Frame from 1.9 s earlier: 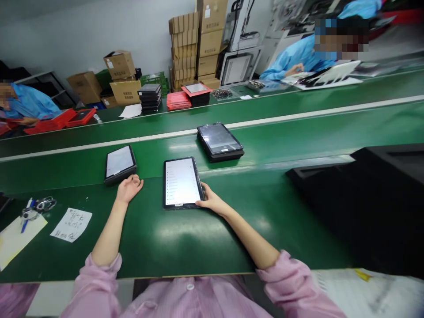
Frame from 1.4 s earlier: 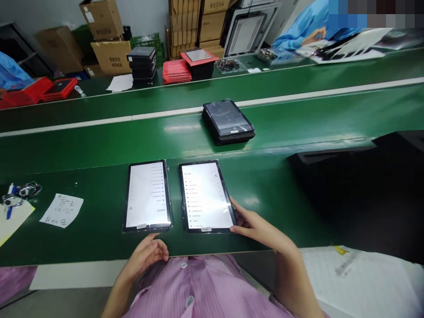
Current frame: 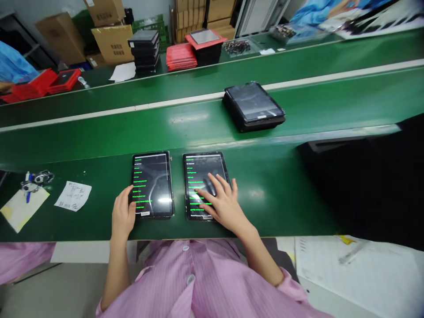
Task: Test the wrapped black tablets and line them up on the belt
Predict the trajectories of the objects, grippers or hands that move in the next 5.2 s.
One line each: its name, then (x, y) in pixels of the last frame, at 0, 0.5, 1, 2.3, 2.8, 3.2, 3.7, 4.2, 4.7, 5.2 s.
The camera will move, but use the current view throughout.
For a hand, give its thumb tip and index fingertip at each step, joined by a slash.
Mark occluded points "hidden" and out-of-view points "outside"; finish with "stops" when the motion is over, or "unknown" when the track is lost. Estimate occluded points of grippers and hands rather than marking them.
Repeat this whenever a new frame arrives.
left hand: (134, 201)/(134, 187) (134, 205)/(131, 184) (135, 194)/(135, 179) (159, 156)/(153, 164) (159, 160)/(153, 165) (159, 156)/(155, 163) (156, 160)/(149, 161) (163, 163)/(165, 160) (182, 186)/(178, 187) (180, 186)/(175, 186)
right hand: (201, 203)/(196, 191) (215, 197)/(213, 180) (205, 196)/(202, 181) (214, 158)/(204, 156) (221, 154)/(212, 159) (227, 150)/(214, 153) (232, 147)/(218, 152) (225, 149)/(221, 155) (224, 149)/(220, 157) (208, 155)/(220, 149)

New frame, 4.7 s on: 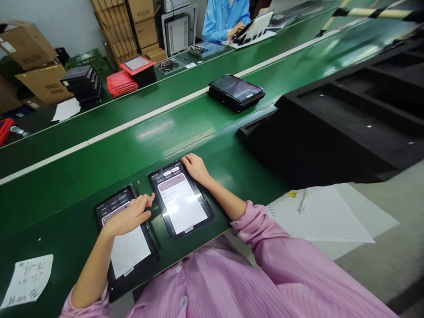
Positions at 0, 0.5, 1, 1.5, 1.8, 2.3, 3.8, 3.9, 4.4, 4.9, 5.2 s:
left hand: (153, 210)/(151, 211) (151, 211)/(149, 212) (141, 210)/(142, 193) (123, 201)/(125, 181) (126, 198)/(127, 182) (132, 221)/(134, 186) (129, 218)/(138, 198) stops
right hand: (182, 157)/(181, 165) (171, 167)/(180, 158) (173, 174)/(179, 158) (181, 167)/(182, 150) (185, 186)/(178, 155) (191, 179)/(189, 171) stops

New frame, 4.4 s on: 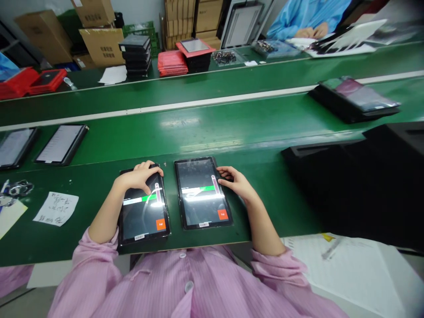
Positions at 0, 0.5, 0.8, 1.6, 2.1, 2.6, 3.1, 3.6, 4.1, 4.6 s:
left hand: (148, 192)/(161, 177) (147, 192)/(161, 177) (147, 192)/(161, 177) (147, 192)/(156, 164) (147, 192)/(156, 165) (137, 205)/(147, 187) (124, 225)/(126, 207) (148, 194)/(151, 176) (163, 178)/(161, 174) (164, 178)/(161, 172)
right hand: (217, 180)/(216, 170) (217, 180)/(216, 170) (217, 180)/(216, 170) (217, 180)/(216, 170) (217, 180)/(216, 170) (224, 182)/(222, 175) (197, 231)/(192, 221) (215, 169)/(213, 164) stops

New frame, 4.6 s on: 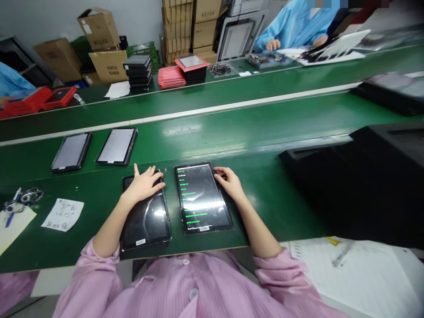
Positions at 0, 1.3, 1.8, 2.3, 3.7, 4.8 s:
wrapped black tablet: (203, 197) (189, 203) (141, 210) (204, 170) (235, 118) (235, 118)
wrapped black tablet: (145, 211) (140, 211) (144, 247) (209, 198) (233, 138) (233, 138)
wrapped black tablet: (117, 146) (117, 146) (117, 146) (117, 146) (144, 139) (198, 190)
wrapped black tablet: (72, 151) (72, 151) (72, 151) (72, 151) (91, 146) (151, 201)
right hand: (215, 175)/(213, 170) (236, 192)/(220, 179) (180, 210)/(178, 198) (209, 200)/(203, 200) (167, 147)/(164, 150) (213, 230)/(207, 227)

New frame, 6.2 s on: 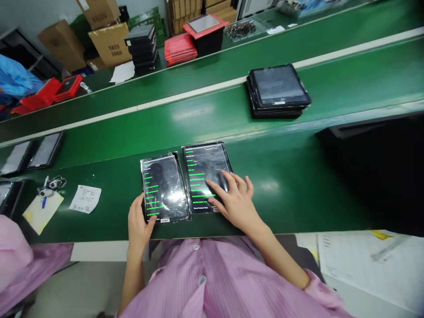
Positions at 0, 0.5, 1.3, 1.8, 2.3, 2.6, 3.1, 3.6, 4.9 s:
wrapped black tablet: (164, 187) (164, 187) (164, 187) (164, 187) (164, 187) (164, 187) (164, 187) (164, 187) (169, 194)
left hand: (154, 214)/(142, 195) (151, 212)/(140, 194) (153, 186)/(148, 176) (183, 180)/(182, 165) (182, 186)/(186, 159) (164, 173)/(163, 156) (167, 153)/(169, 147) (177, 143)/(175, 155) (179, 155)/(181, 150)
right hand: (209, 197)/(206, 182) (223, 193)/(221, 176) (214, 161)/(216, 145) (216, 148)/(209, 146) (219, 146)/(209, 151) (226, 142)/(214, 145) (225, 142)/(214, 146) (230, 138)/(217, 141) (232, 133)/(220, 139)

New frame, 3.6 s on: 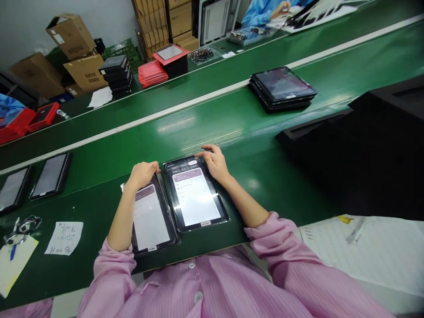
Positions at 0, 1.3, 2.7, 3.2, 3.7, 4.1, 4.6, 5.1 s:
left hand: (158, 162)/(158, 173) (161, 173)/(163, 167) (157, 201)/(164, 171) (164, 197)/(167, 170) (159, 197)/(164, 189) (161, 197)/(163, 186) (161, 198)/(164, 185) (146, 187)/(148, 178)
right hand: (205, 152)/(195, 154) (206, 146)/(197, 152) (200, 182)/(203, 157) (209, 176)/(207, 166) stops

